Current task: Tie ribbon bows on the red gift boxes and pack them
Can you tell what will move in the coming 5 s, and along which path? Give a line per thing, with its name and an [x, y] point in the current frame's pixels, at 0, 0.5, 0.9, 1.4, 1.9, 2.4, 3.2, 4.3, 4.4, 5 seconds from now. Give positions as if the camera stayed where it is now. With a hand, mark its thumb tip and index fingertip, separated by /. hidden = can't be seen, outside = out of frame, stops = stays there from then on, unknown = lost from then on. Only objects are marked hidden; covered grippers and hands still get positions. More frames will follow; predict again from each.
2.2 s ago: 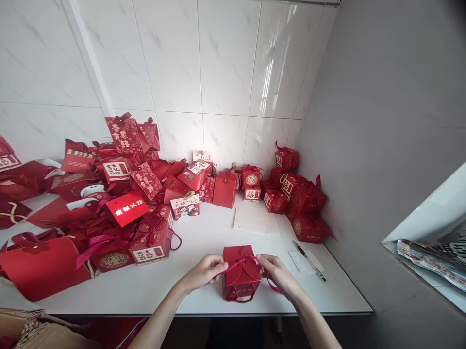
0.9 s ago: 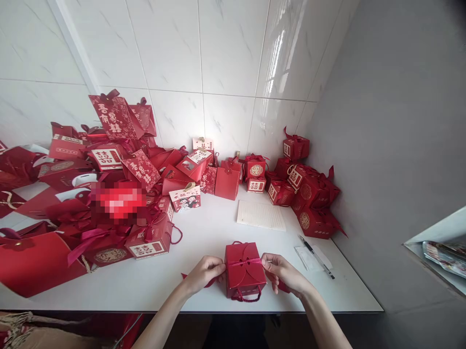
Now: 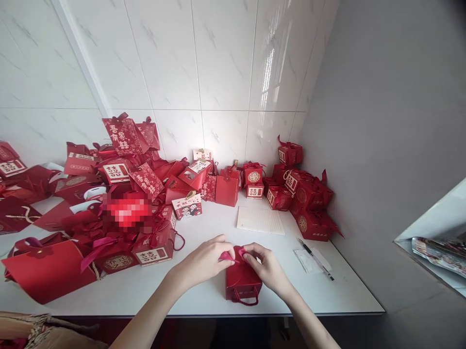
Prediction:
left hand: [231, 261]/[231, 266] [236, 251]/[234, 262] [238, 249]/[237, 262] [238, 246]/[238, 246] [234, 262]/[239, 269] [240, 261]/[244, 265] [237, 253]/[242, 270] [229, 272]/[232, 275] [230, 275]/[234, 278] [231, 269]/[230, 277]
right hand: [243, 252]/[239, 255] [241, 256]/[239, 254] [241, 258]/[236, 262] [238, 256]/[250, 258] [241, 258]/[244, 260] [244, 258]/[242, 261] [248, 269]/[245, 267] [268, 268]/[256, 271] [264, 268]/[257, 270] [248, 265]/[257, 278]

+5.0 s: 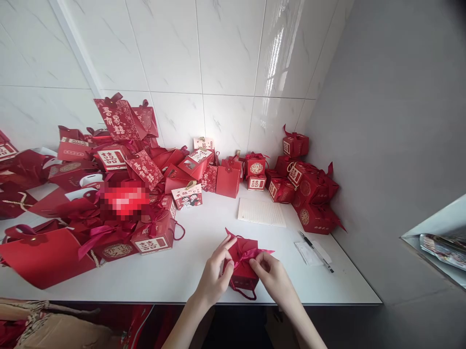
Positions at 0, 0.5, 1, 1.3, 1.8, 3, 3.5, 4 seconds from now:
left hand: [232, 260]/[231, 268] [226, 253]/[227, 264] [227, 250]/[226, 261] [238, 262]/[227, 237] [236, 235]/[242, 233] [243, 253]/[246, 255] stops
right hand: [250, 257]/[258, 270] [260, 255]/[266, 269] [266, 259]/[266, 272] [266, 257]/[265, 259] [258, 271]/[260, 278] [238, 293]/[237, 301] [262, 280]/[264, 293] [267, 263]/[273, 283]

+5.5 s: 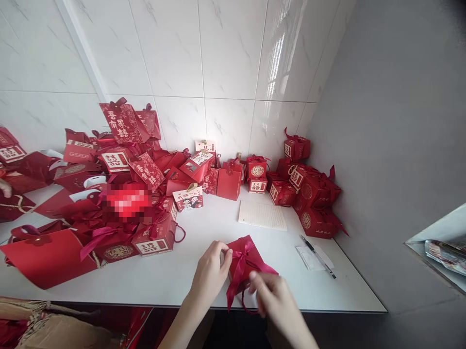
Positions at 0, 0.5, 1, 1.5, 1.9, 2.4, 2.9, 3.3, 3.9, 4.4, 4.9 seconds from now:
left hand: [229, 249]/[228, 257] [227, 251]/[229, 254] [224, 253]/[227, 255] [229, 244]/[233, 246] [243, 258]/[246, 262] [242, 259]/[247, 263] [242, 258]/[246, 262] [244, 258]/[246, 262] [245, 257]/[246, 262] [234, 250]/[230, 257] [231, 251]/[229, 261]
right hand: [250, 267]/[250, 294] [246, 245]/[258, 254] [252, 244]/[259, 259] [226, 301]/[227, 280] [239, 287]/[228, 290] [235, 292]/[227, 298] [248, 309]/[245, 293] [266, 271]/[274, 293] [285, 269]/[283, 285] [249, 250]/[254, 255] [253, 250]/[260, 260]

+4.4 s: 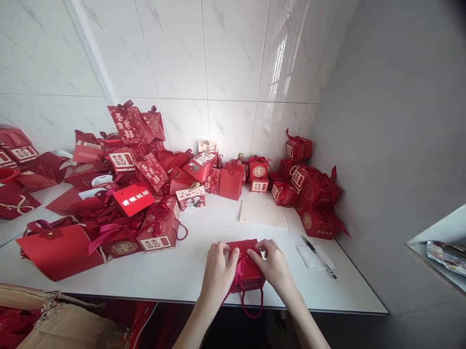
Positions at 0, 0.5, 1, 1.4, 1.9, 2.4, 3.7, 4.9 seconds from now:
left hand: [236, 248]/[231, 255] [233, 249]/[231, 259] [231, 250]/[229, 259] [233, 249]/[230, 262] [236, 249]/[227, 263] [231, 251]/[231, 252] [243, 258]/[247, 260] [241, 246]/[240, 244]
right hand: [249, 249]/[255, 254] [254, 249]/[261, 259] [259, 248]/[266, 261] [257, 248]/[263, 258] [247, 278]/[245, 267] [256, 288]/[240, 285] [237, 307]/[225, 303] [258, 244]/[263, 252]

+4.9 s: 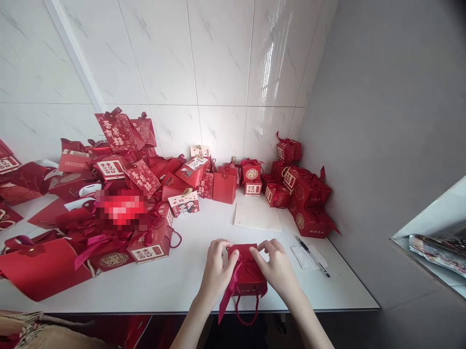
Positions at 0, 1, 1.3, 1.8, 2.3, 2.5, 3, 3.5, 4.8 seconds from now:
red gift box with ribbon: [248, 269] [245, 268] [245, 268] [246, 270] [245, 271] [245, 272] [243, 272] [243, 269] [238, 263]
left hand: [234, 250]/[234, 249] [231, 252]/[230, 261] [230, 252]/[229, 262] [226, 248]/[224, 262] [231, 252]/[225, 264] [229, 251]/[221, 263] [228, 253]/[224, 266] [238, 280]/[224, 290] [223, 253]/[216, 260]
right hand: [252, 247]/[257, 255] [256, 247]/[259, 263] [257, 248]/[259, 263] [265, 254]/[266, 268] [253, 253]/[261, 265] [259, 252]/[264, 268] [255, 258]/[262, 267] [255, 297]/[255, 237] [243, 289]/[246, 233]

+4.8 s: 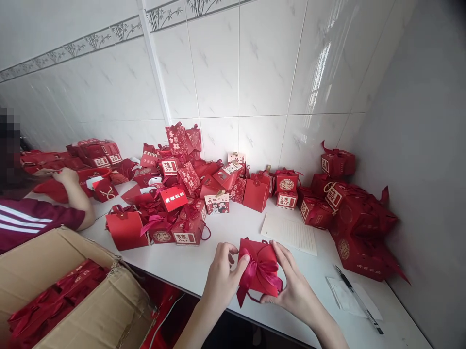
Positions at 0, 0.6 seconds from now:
red gift box with ribbon: [258, 269] [203, 283]
left hand: [245, 253]/[238, 258] [195, 306]/[193, 317]
right hand: [260, 296]/[271, 242] [218, 297]/[228, 258]

